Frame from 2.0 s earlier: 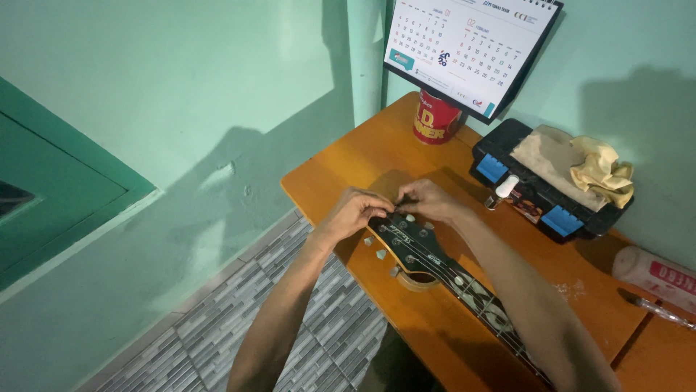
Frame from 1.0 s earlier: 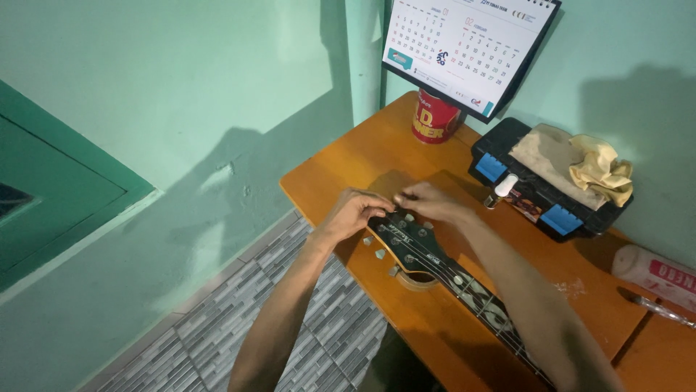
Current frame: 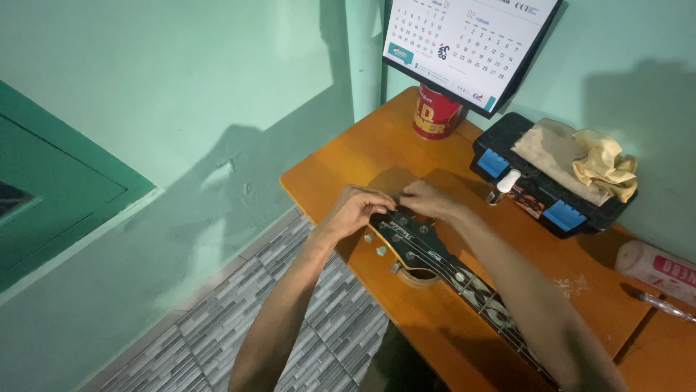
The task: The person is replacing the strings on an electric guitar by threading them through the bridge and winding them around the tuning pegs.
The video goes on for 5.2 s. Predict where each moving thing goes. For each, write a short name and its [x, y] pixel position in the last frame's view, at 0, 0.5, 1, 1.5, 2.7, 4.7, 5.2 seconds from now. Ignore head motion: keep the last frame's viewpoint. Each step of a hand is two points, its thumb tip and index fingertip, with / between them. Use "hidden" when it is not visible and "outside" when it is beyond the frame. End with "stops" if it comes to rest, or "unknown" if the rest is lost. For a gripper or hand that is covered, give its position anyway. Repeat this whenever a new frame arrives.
right hand: [395, 202]/[410, 213] [402, 212]/[396, 206] [398, 211]/[397, 212] [399, 202]/[404, 209] [408, 209]/[400, 207] unknown

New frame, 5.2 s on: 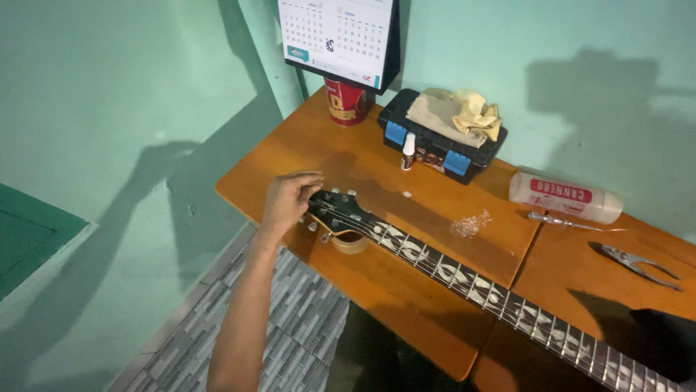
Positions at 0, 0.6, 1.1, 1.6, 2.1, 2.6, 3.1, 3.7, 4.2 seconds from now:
thin metal guitar string: hidden hidden hidden hidden [692, 269] [673, 254] [670, 253] [672, 261] outside
left hand: [321, 185]/[328, 181] [442, 282]/[456, 266] [517, 333]/[534, 321] outside outside outside outside outside outside

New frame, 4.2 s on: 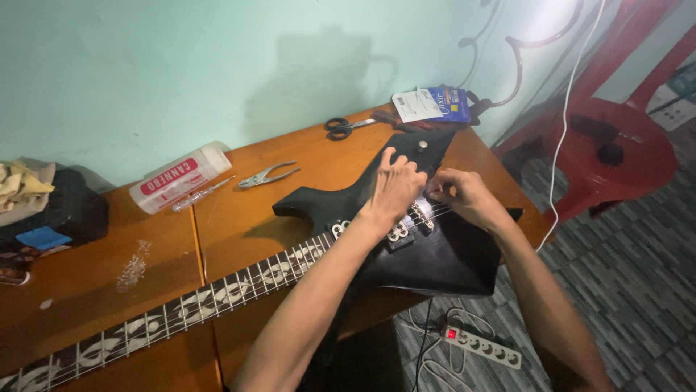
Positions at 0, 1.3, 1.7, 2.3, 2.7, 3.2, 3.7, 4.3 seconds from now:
thin metal guitar string: [425, 189] [115, 264] outside outside outside outside outside outside
left hand: [413, 184]/[418, 183] outside outside outside outside outside outside outside
right hand: [430, 196]/[430, 191] [327, 218]/[317, 220] [37, 337]/[32, 328] outside outside outside outside outside

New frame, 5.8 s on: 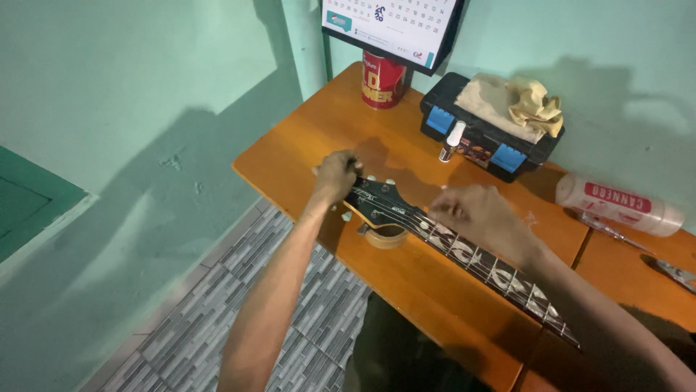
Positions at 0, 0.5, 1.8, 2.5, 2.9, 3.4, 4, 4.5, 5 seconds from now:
thin metal guitar string: [411, 209] [404, 214] stops
right hand: [431, 214]/[431, 211] [380, 171]/[374, 167] [376, 175]/[368, 170] [371, 183]/[369, 179] [376, 176]/[370, 177] [369, 182]/[371, 178] [367, 185]/[371, 184] [373, 173]/[374, 175] [368, 188]/[374, 185]

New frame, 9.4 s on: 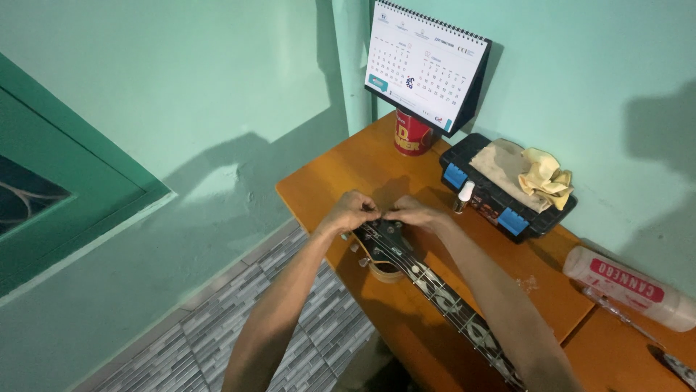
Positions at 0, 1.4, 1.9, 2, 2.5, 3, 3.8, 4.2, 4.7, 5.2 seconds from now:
left hand: [380, 216]/[378, 215] [383, 215]/[379, 215] [384, 216]/[380, 215] [385, 217]/[380, 215] [385, 216]/[380, 214] [377, 206]/[375, 206] [371, 226]/[376, 221] [368, 220]/[377, 221] stops
right hand: [381, 220]/[393, 224] [382, 218]/[397, 223] [386, 210]/[393, 215] [385, 212]/[396, 222] [383, 222]/[383, 219] [378, 220]/[385, 224] [379, 217]/[392, 227] [380, 225]/[380, 219] [380, 218]/[390, 223] [381, 214]/[392, 219]

